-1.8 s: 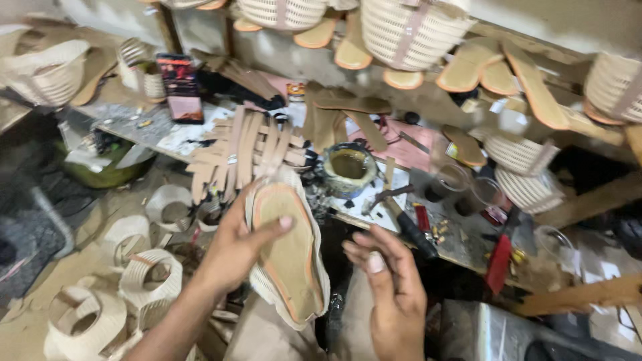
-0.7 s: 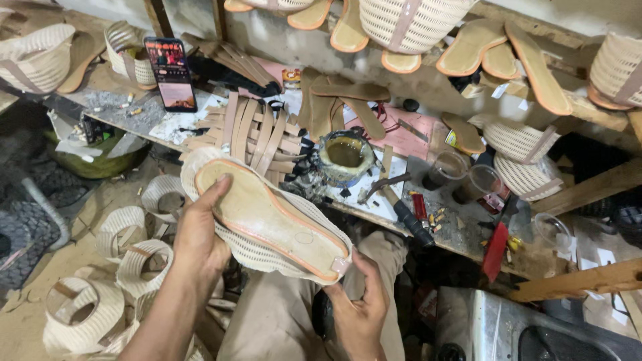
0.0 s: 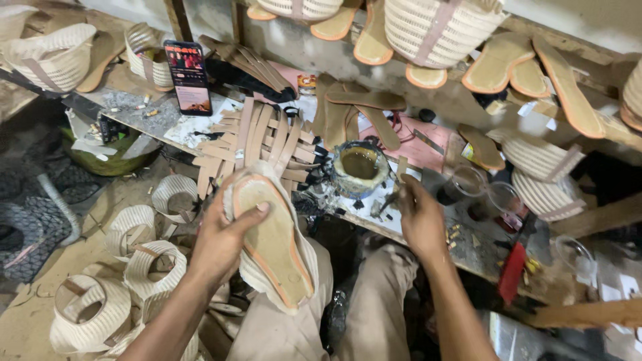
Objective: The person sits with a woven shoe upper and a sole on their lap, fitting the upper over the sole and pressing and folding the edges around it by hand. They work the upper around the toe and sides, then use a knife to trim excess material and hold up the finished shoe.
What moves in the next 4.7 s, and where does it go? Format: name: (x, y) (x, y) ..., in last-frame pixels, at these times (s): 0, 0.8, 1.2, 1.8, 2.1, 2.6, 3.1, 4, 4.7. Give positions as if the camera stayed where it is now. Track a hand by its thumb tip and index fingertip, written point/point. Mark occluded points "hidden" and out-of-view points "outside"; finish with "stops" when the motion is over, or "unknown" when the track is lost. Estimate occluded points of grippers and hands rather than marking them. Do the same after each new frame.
cream woven shoe with tan sole: (271, 239) (285, 245) (285, 226) (274, 239) (277, 243) (273, 242) (276, 250) (291, 250) (281, 235)
dark metal pincers: (403, 195) (411, 137) (431, 169) (250, 282) (231, 289) (246, 252) (259, 269) (310, 282) (417, 189)
left hand: (266, 209)/(251, 172) (290, 223)/(281, 182) (291, 195)/(279, 152) (276, 230)/(279, 181) (289, 234)/(288, 189) (279, 231)/(274, 181) (277, 211)/(288, 192) (296, 219)/(290, 204) (283, 192)/(277, 172)
right hand: (403, 193)/(406, 178) (417, 156)/(419, 151) (443, 175)/(447, 147) (327, 252)/(304, 221) (320, 249)/(296, 221) (306, 252)/(309, 236) (322, 266)/(310, 236) (323, 268)/(327, 249) (415, 199)/(423, 181)

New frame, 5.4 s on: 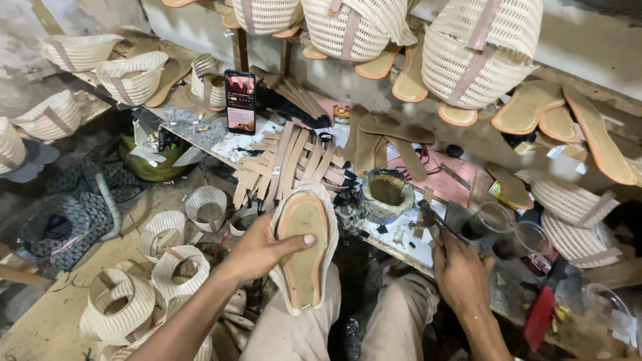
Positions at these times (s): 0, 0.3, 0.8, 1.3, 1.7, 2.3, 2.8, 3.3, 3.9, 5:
cream woven shoe with tan sole: (304, 249) (311, 249) (326, 263) (317, 262) (318, 261) (315, 248) (317, 250) (308, 251) (288, 243) (322, 232)
hammer with black grip: (437, 241) (437, 241) (437, 241) (437, 241) (437, 241) (444, 248) (481, 313) (358, 264) (409, 247) (443, 257)
left hand: (311, 240)/(310, 216) (316, 228)/(314, 204) (332, 245)/(337, 211) (324, 253)/(326, 207) (318, 226)/(318, 209) (324, 222)/(321, 194) (328, 237)/(321, 204) (314, 238)/(307, 209) (290, 222)/(278, 196) (275, 217)/(258, 179)
right hand: (436, 249)/(444, 231) (427, 261)/(429, 238) (349, 223)/(346, 205) (343, 268)/(335, 236) (362, 269)/(367, 245) (438, 253)/(450, 238) (404, 314)/(395, 286) (349, 279)/(353, 262) (385, 250)/(392, 238) (398, 279)/(392, 240)

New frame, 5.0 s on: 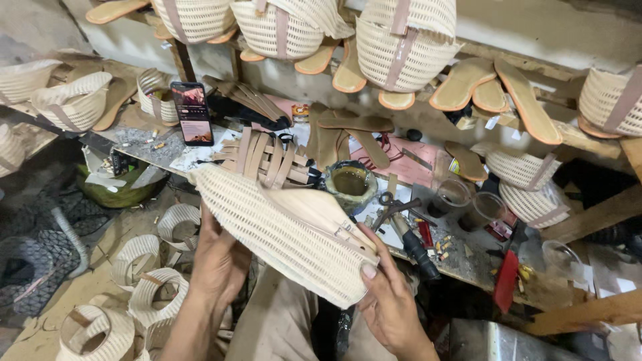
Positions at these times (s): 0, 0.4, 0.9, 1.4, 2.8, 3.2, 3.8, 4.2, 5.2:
cream woven shoe with tan sole: (289, 233) (286, 233) (285, 234) (335, 267) (348, 303) (319, 320) (325, 302) (367, 310) (337, 310)
left hand: (240, 224)/(219, 189) (213, 218)/(275, 202) (261, 208)/(277, 203) (262, 213)/(305, 216) (334, 288)/(335, 248) (313, 284)/(302, 246) (337, 264)/(328, 225) (377, 278)/(368, 229) (339, 265)/(337, 233)
right hand: (367, 266)/(359, 230) (337, 286)/(349, 242) (347, 293)/(339, 251) (353, 279)/(372, 262) (386, 279)/(389, 258) (331, 289)/(321, 280) (340, 252)/(343, 220) (387, 259)/(381, 246) (353, 267)/(355, 245)

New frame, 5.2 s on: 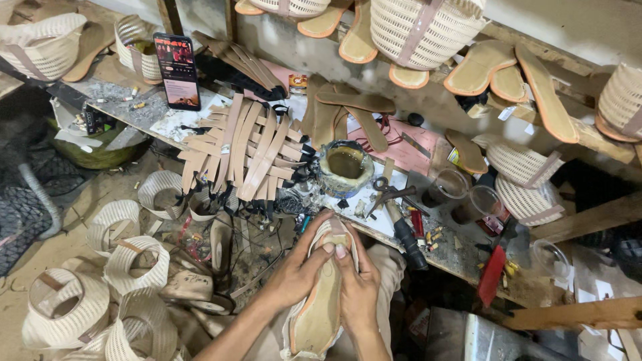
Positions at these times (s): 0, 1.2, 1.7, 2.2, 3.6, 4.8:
cream woven shoe with tan sole: (321, 293) (327, 291) (323, 289) (320, 288) (307, 298) (306, 294)
left hand: (327, 248)/(328, 215) (323, 279)/(308, 246) (313, 288)/(313, 273) (313, 294)/(317, 269) (325, 251)/(329, 221) (320, 239)/(312, 206)
right hand: (341, 251)/(345, 228) (345, 263)/(337, 249) (341, 258)/(335, 243) (335, 255)/(336, 236) (334, 280)/(340, 269) (307, 299)/(338, 262)

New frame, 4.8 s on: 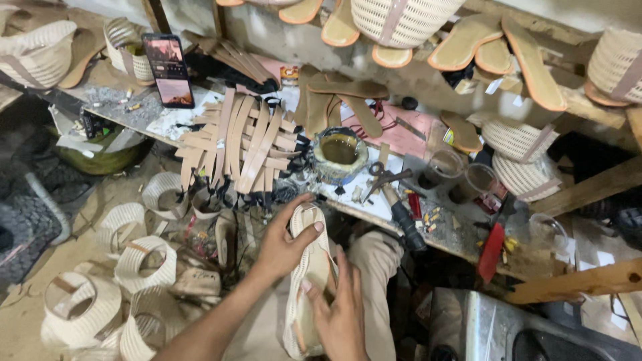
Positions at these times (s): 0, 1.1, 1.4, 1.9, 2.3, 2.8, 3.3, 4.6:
cream woven shoe with tan sole: (309, 281) (333, 284) (338, 287) (346, 284) (412, 358) (335, 282) (330, 295) (333, 289)
left hand: (319, 227)/(309, 196) (303, 260)/(317, 251) (311, 257)/(324, 254) (317, 258)/(330, 247) (365, 347)/(382, 314) (305, 254)/(313, 237) (297, 254)/(302, 249) (302, 264)/(302, 248)
right hand: (310, 286)/(338, 248) (326, 306)/(349, 260) (331, 304)/(353, 262) (339, 300)/(360, 255) (368, 343)/(399, 308) (324, 286)/(338, 248) (311, 298)/(328, 255) (315, 299)/(312, 261)

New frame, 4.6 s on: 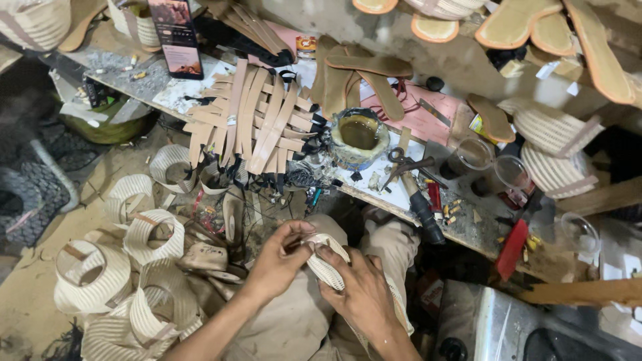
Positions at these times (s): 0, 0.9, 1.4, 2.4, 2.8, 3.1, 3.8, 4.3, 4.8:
cream woven shoe with tan sole: (343, 276) (344, 275) (344, 275) (343, 271) (344, 273) (338, 255) (338, 268) (346, 265) (329, 291)
left hand: (312, 248)/(313, 232) (314, 247)/(315, 225) (315, 253)/(314, 229) (316, 248)/(321, 225) (322, 249)/(320, 228) (329, 249)/(325, 223) (315, 243)/(324, 222) (347, 194)/(355, 209) (355, 208)/(357, 227)
right hand: (324, 284)/(323, 247) (325, 282)/(325, 247) (325, 281)/(329, 245) (326, 280)/(345, 230) (327, 280)/(347, 233) (333, 275)/(354, 219) (323, 275)/(350, 222) (326, 258)/(365, 229) (375, 254)/(371, 237)

